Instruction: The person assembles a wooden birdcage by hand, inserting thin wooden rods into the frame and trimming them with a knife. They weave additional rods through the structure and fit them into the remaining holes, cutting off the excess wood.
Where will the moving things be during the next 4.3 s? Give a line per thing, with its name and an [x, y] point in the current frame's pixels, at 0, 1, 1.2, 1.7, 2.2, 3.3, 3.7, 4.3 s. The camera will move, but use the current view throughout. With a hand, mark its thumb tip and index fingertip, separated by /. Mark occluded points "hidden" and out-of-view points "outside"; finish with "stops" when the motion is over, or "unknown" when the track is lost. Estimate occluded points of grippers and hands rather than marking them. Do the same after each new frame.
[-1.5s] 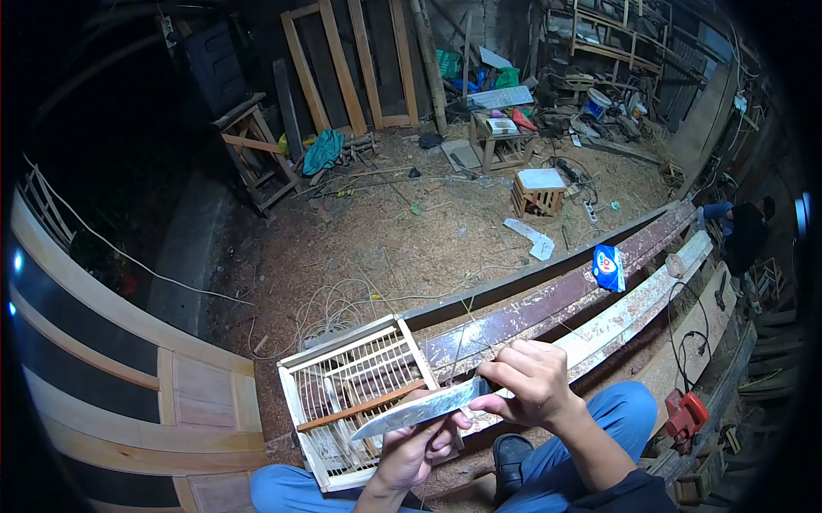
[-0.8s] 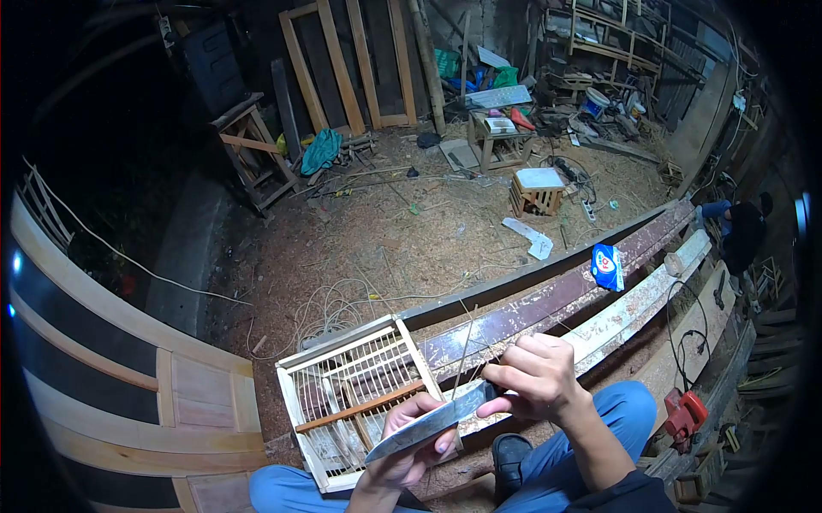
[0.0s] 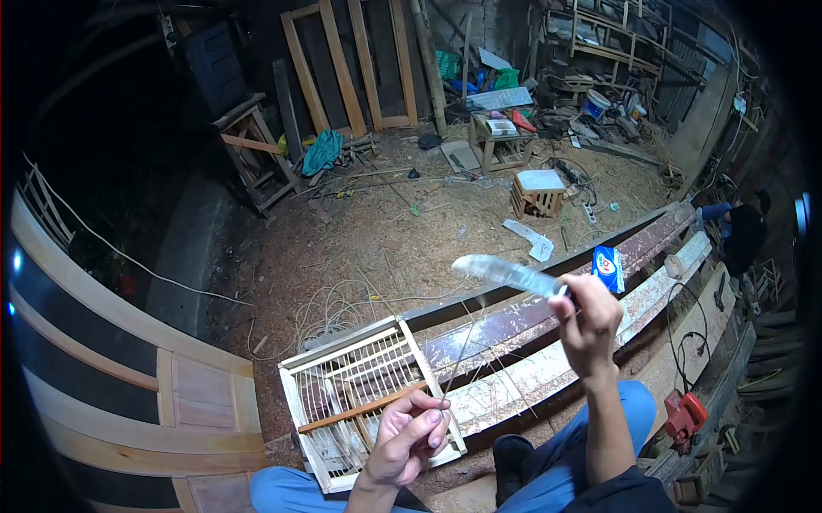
knife with black handle: [527, 280] [430, 400] [440, 386] [443, 374] [440, 377] [463, 345] [465, 343] [435, 387]
thin wooden rod: [460, 359] [449, 357] [449, 356] [448, 351] [442, 350] [452, 327] stops
left hand: [434, 409]/[443, 401] [436, 401]/[441, 377] [436, 400]/[445, 378] [434, 392]/[449, 377] [437, 394]/[451, 371] [432, 395]/[446, 375] [437, 400]/[452, 380] [432, 396]/[445, 385]
right hand: [545, 293]/[562, 282] [449, 407]/[467, 375] [459, 394]/[480, 361] [461, 379]/[481, 355] [459, 386]/[479, 363] [478, 356]/[497, 339] [479, 357]/[498, 340] [459, 386]/[476, 369]

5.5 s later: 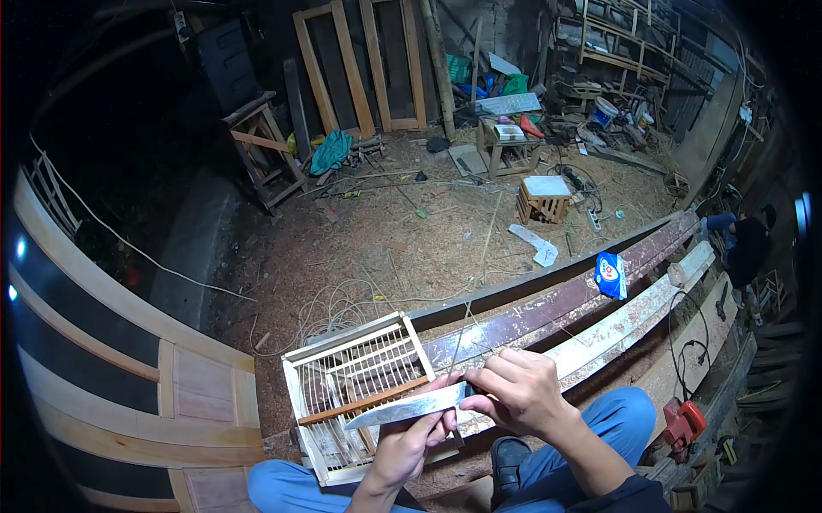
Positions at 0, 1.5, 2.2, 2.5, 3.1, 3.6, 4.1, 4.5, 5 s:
knife with black handle: [433, 401] [440, 380] [519, 288] [439, 385] [451, 375] [428, 405] [430, 405] [463, 369] [437, 398]
thin wooden rod: [466, 318] [460, 311] [472, 313] [464, 313] [465, 310] [462, 313] [458, 308] [480, 310] [466, 313]
right hand: [456, 403]/[475, 378] [461, 385]/[481, 362] [530, 309]/[552, 300] [458, 393]/[480, 364] [474, 377]/[499, 352] [454, 407]/[477, 379] [455, 406]/[473, 377] [476, 379]/[497, 352] [460, 400]/[480, 369]

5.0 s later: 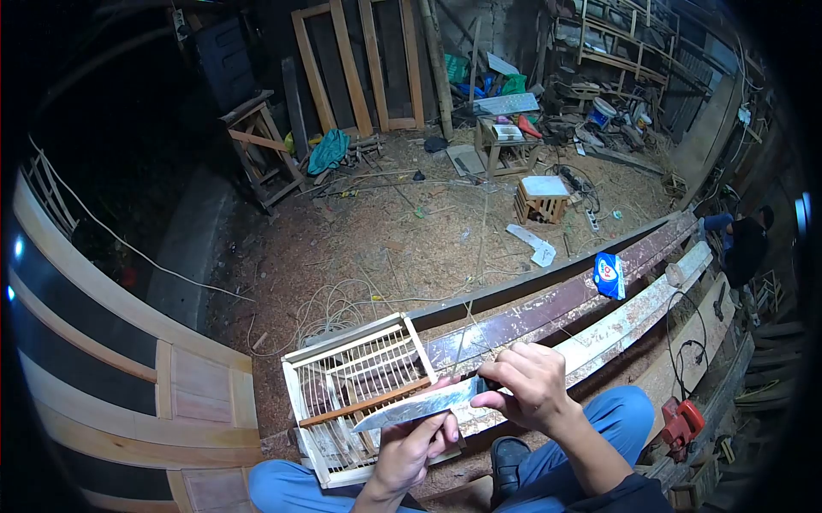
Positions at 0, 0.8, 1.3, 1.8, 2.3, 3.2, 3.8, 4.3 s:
knife with black handle: [441, 399] [481, 334] [469, 349] [442, 392] [475, 341] [470, 352] [503, 370] [561, 286]
thin wooden rod: [469, 314] [460, 309] [435, 315] [461, 317] [469, 319] [463, 326] [522, 311] [548, 320]
left hand: [439, 404]/[444, 375] [440, 405]/[453, 376] [420, 392]/[440, 371] [440, 399]/[449, 388] [439, 394]/[447, 369] [439, 398]/[452, 373] [502, 382]/[513, 373] [536, 364]/[537, 354]
right hand: [463, 401]/[483, 369] [505, 341]/[527, 322] [487, 358]/[511, 337] [469, 391]/[486, 366] [487, 359]/[506, 338] [487, 368]/[502, 350] [529, 370]/[549, 340] [574, 299]/[586, 291]

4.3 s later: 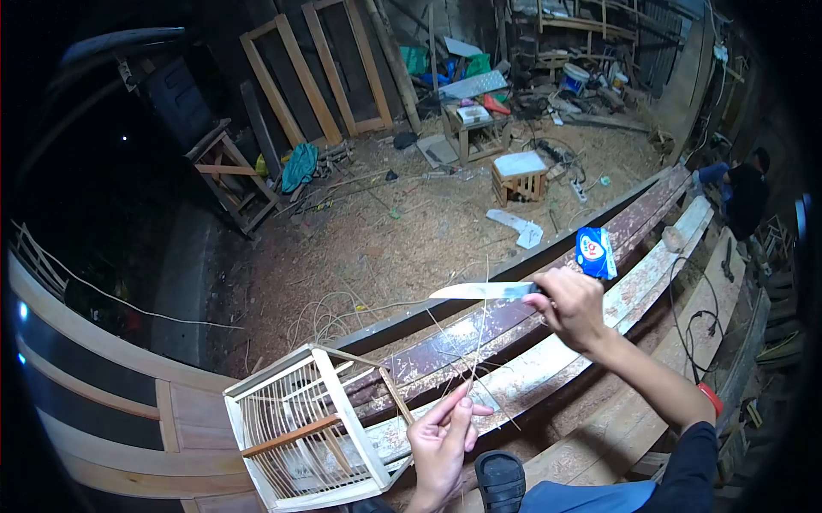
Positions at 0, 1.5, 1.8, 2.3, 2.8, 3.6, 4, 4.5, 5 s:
knife with black handle: [501, 291] [481, 365] stops
wooden birdcage frame: [319, 427] [319, 427] [319, 427] [319, 427] [319, 427] [316, 413] [304, 387] [301, 372] [305, 366]
thin wooden rod: [480, 340] [471, 374] [467, 375] [461, 353] [443, 347] [335, 401] hidden hidden hidden
left hand: [464, 396]/[471, 381] [466, 373]/[462, 369] [448, 381]/[449, 372] [458, 395]/[458, 389] [458, 413]/[438, 388] [344, 484]/[321, 407] [311, 438]/[300, 426] [280, 402]/[255, 386] [248, 402]/[204, 389]
right hand: [518, 306]/[536, 293] [475, 370]/[469, 363] [476, 374]/[483, 368] [467, 363]/[456, 350] [437, 356]/[404, 332] [337, 403]/[327, 389] [326, 392]/[335, 395] [332, 382]/[333, 373] [333, 379]/[345, 381]

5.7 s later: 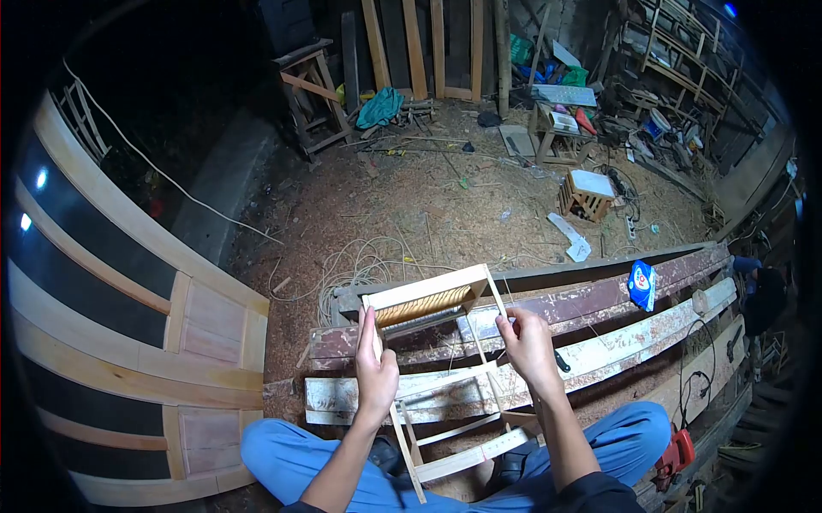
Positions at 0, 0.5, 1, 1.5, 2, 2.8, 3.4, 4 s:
wooden birdcage frame: [444, 378] [438, 365] [443, 358] [448, 358] [450, 359] [452, 359] [451, 358] [444, 354]
left hand: [383, 348]/[368, 302] [383, 332]/[360, 295] [386, 332]/[359, 297] [388, 331]/[363, 294] [394, 335]/[366, 295] [396, 343]/[368, 302] [398, 343]/[371, 301] [388, 334]/[374, 297]
right hand: [500, 314]/[504, 313] [458, 364]/[455, 347] [436, 380]/[439, 378] [435, 382]/[437, 380] [433, 382]/[436, 380] [432, 385]/[435, 389] [434, 384]/[437, 387] [455, 371]/[460, 370]

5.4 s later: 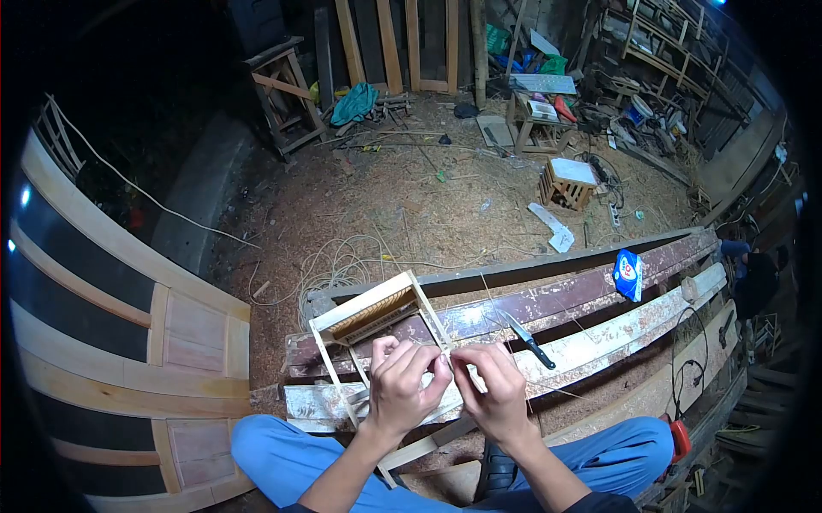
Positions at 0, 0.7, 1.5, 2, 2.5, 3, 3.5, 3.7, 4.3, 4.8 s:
thin wooden rod: [450, 355] [442, 368] [440, 376] [444, 371] [461, 369] [449, 359] [472, 339] [498, 334] [456, 358] [431, 371]
left hand: [440, 355]/[435, 355] [432, 367]/[434, 376] [438, 378]/[432, 378] [443, 378]/[436, 380] [457, 381]/[447, 383] [425, 364]/[424, 371] [450, 347]/[450, 354] [479, 358]/[475, 351] [422, 374]/[411, 349] [393, 368]/[391, 354]
right hand: [457, 367]/[457, 348] [450, 372]/[448, 362] [446, 384]/[445, 373] [448, 370]/[446, 365] [477, 348]/[472, 350] [462, 344]/[459, 346] [505, 320]/[494, 309] [530, 319]/[523, 303] [472, 349]/[475, 352] [462, 369]/[464, 366]

